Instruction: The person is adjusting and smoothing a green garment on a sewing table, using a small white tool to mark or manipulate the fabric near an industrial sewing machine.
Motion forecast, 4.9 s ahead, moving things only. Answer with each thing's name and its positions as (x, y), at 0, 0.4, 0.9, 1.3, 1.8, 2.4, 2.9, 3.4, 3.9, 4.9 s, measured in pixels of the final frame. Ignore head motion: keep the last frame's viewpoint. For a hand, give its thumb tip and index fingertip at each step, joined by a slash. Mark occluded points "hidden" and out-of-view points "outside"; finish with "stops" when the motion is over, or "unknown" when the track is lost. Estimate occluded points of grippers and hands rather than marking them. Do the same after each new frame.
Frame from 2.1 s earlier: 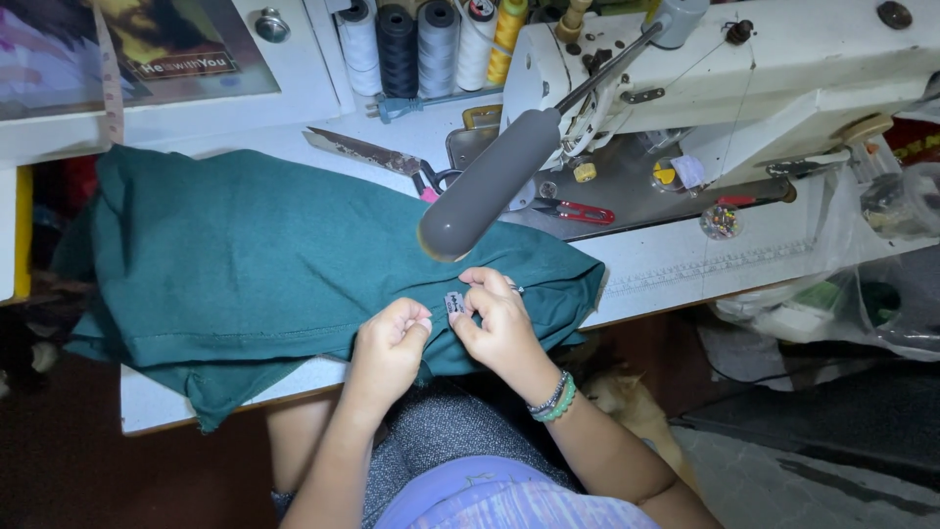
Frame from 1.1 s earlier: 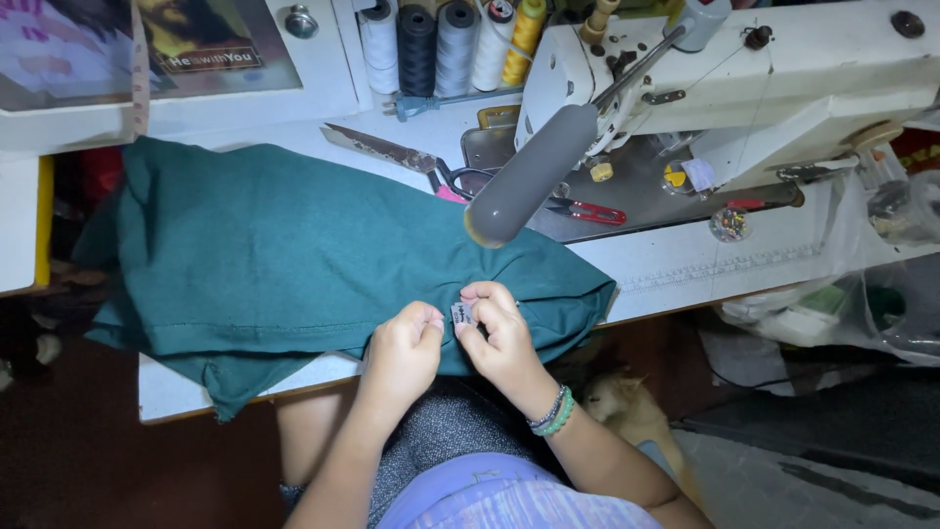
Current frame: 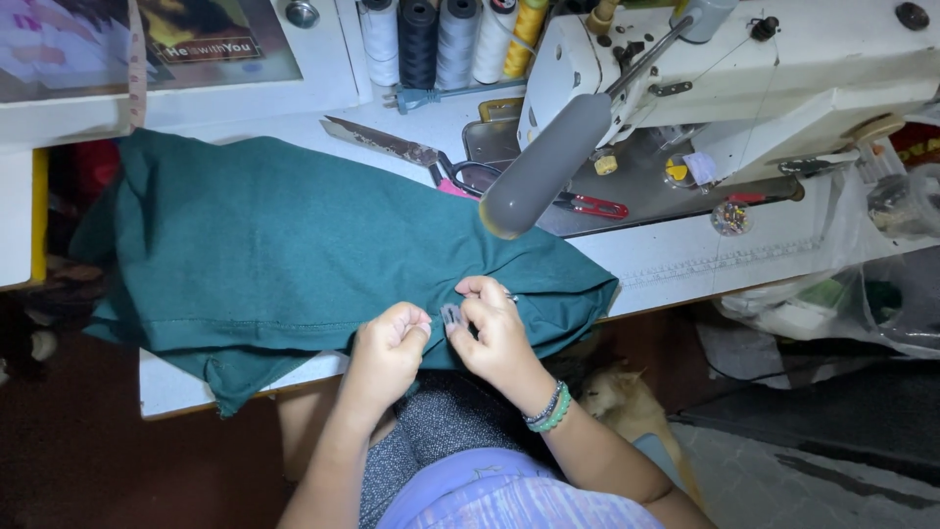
green garment: (331, 259) (331, 261) (336, 259) (334, 259) (335, 262) (342, 255) (345, 253) (358, 266) (335, 278) (350, 244)
small razor blade: (452, 316) (473, 314) (447, 324) (439, 325) (434, 331) (490, 346) (514, 284) (609, 308) (573, 296) (509, 243)
left hand: (420, 327)/(430, 327) (421, 343)/(424, 344) (420, 340)/(428, 330) (417, 343)/(427, 336) (407, 346)/(420, 342) (404, 352)/(414, 350) (306, 332)/(310, 322) (203, 288)/(175, 279) (48, 417)/(22, 396) (328, 270)/(291, 219)
right hand: (451, 324)/(470, 333) (471, 327)/(482, 335) (445, 333)/(464, 343) (438, 334)/(457, 343) (431, 339)/(451, 347) (483, 359)/(474, 356) (512, 290)/(523, 288) (606, 320)/(605, 319) (570, 304)/(578, 312) (505, 255)/(520, 258)

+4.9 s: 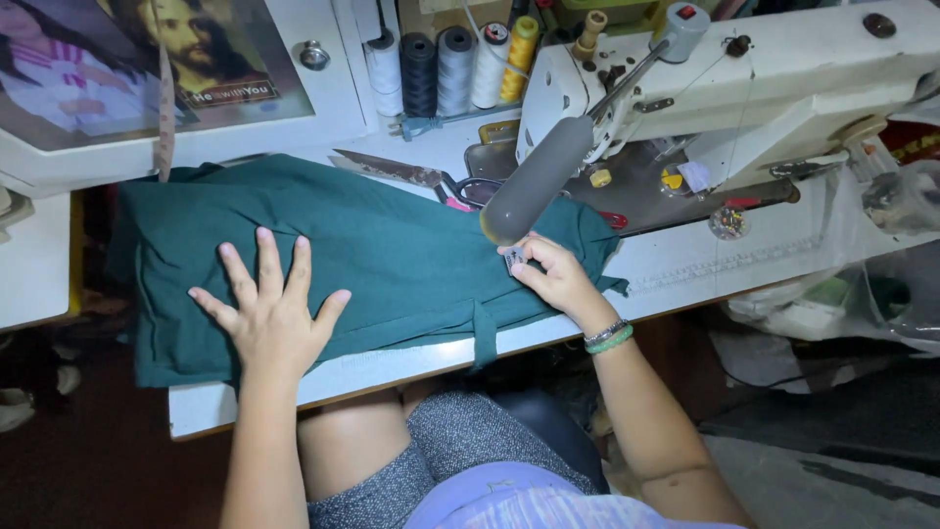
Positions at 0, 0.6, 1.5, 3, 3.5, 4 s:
small razor blade: (511, 257) (534, 261) (484, 308) (476, 322) (482, 315) (468, 316)
left hand: (339, 290)/(304, 244) (503, 326)/(464, 320) (455, 321)/(446, 310) (437, 334)/(427, 322) (454, 326)/(456, 320) (445, 330)/(452, 326)
right hand: (507, 268)/(522, 271) (527, 269)/(537, 279) (483, 314)/(500, 324) (479, 327)/(496, 333) (481, 322)/(497, 333) (468, 322)/(486, 335)

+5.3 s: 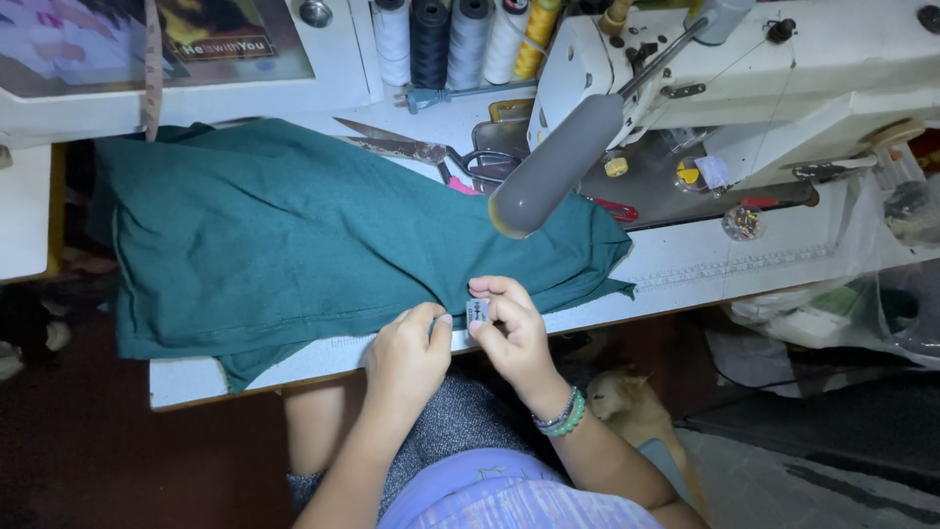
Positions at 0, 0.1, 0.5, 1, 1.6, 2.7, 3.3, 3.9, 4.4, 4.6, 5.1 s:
small razor blade: (477, 312) (467, 314) (452, 312) (455, 312) (454, 314) (447, 312) (449, 315) (473, 320) (503, 326) (485, 300) (468, 303)
left hand: (442, 317)/(444, 316) (438, 319)/(441, 315) (430, 323)/(435, 317) (411, 329)/(421, 325) (405, 327)/(415, 322) (421, 324)/(428, 319) (411, 328)/(421, 325) (401, 332)/(413, 330) (428, 311)/(425, 323) (435, 305)/(428, 314) (438, 304)/(435, 310)
right hand: (473, 320)/(487, 334) (463, 322)/(479, 336) (451, 320)/(467, 334) (453, 324)/(473, 335) (452, 325)/(469, 336) (448, 319)/(465, 337) (451, 322)/(470, 336) (473, 332)/(484, 341) (497, 337)/(508, 357) (481, 309)/(497, 323) (463, 312)/(471, 324)

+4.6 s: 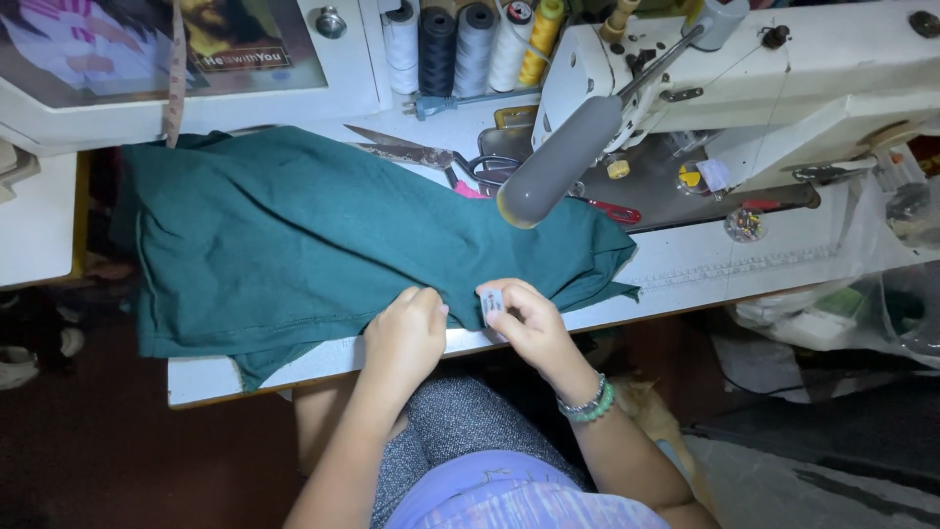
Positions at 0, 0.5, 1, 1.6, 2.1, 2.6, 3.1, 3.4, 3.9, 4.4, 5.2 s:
small razor blade: (492, 303) (476, 305) (452, 311) (449, 324) (440, 322) (435, 320) (436, 324) (430, 322) (463, 305) (551, 282) (600, 218)
left hand: (443, 308)/(436, 317) (446, 307)/(443, 313) (429, 317)/(436, 321) (411, 323)/(421, 323) (410, 326)/(419, 325) (396, 332)/(403, 331) (388, 337)/(395, 337) (389, 339)/(396, 340) (384, 341)/(392, 333) (417, 310)/(417, 280) (435, 283)/(435, 260)
right hand: (488, 311)/(503, 325) (471, 314)/(478, 326) (453, 320)/(469, 333) (450, 331)/(467, 341) (441, 332)/(455, 342) (434, 333)/(455, 343) (435, 337)/(457, 343) (428, 334)/(450, 342) (460, 320)/(481, 323) (551, 295)/(570, 302) (587, 234)/(597, 239)

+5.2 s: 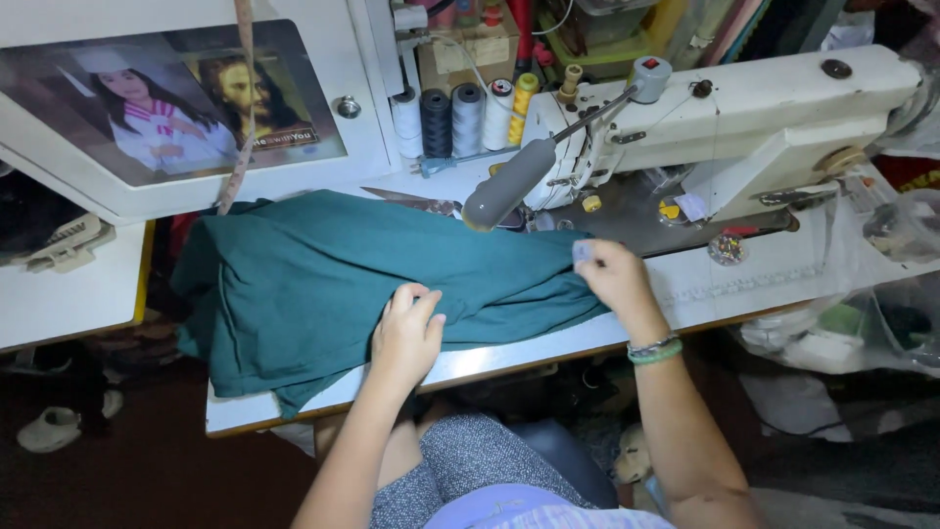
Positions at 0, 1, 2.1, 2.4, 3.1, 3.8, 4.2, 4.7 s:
green garment: (389, 294) (390, 315) (398, 304) (395, 305) (381, 300) stops
small razor blade: (583, 251) (573, 257) (497, 263) (415, 274) hidden hidden hidden hidden
left hand: (439, 317)/(439, 297) (149, 327)/(106, 324) (295, 276)/(250, 244) (293, 275)/(250, 246) (483, 279)/(452, 177) (481, 268)/(469, 211) (482, 250)/(480, 218) (471, 273)/(470, 196)
right hand: (573, 266)/(582, 270) (573, 269)/(580, 276) (497, 268)/(513, 272) (411, 254)/(418, 239) (417, 230)/(410, 158) (440, 253)/(437, 204) (434, 248)/(431, 205) (422, 235)/(417, 199)

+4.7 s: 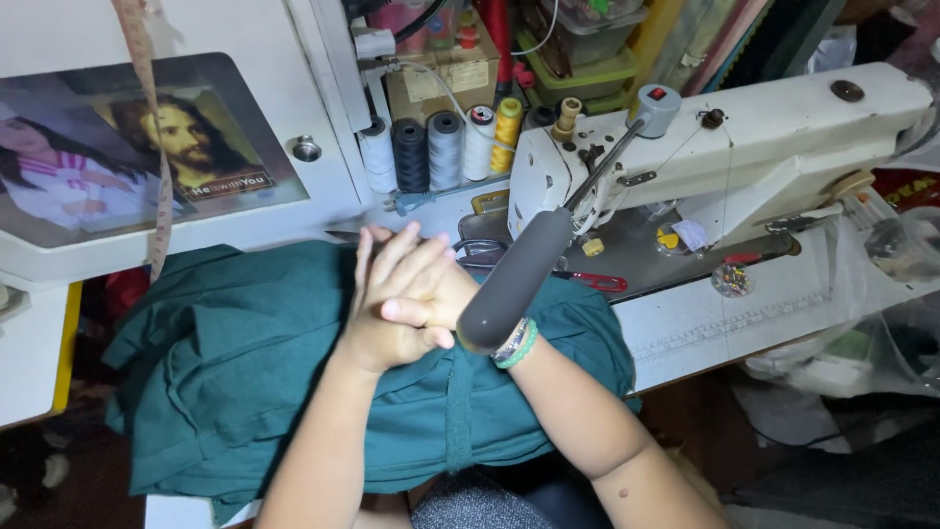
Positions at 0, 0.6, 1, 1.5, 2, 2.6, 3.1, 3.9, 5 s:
small razor blade: hidden (402, 337) (492, 322) (475, 362) (457, 359) (453, 356) (488, 364) (467, 351) (460, 368)
left hand: (462, 347)/(455, 251) (464, 373)/(443, 358) (459, 367)/(449, 360) (445, 375)/(444, 364) (427, 372)/(434, 362) (427, 375)/(436, 364) (428, 392)/(440, 383) (440, 367)/(440, 346) (425, 375)/(431, 375)
right hand: (401, 294)/(393, 249) (415, 339)/(422, 326) (489, 333)/(493, 321) (465, 372)/(482, 381) (458, 368)/(474, 378) (452, 367)/(469, 377) (489, 377)/(501, 386) (463, 362)/(478, 370) (460, 377)/(479, 389)

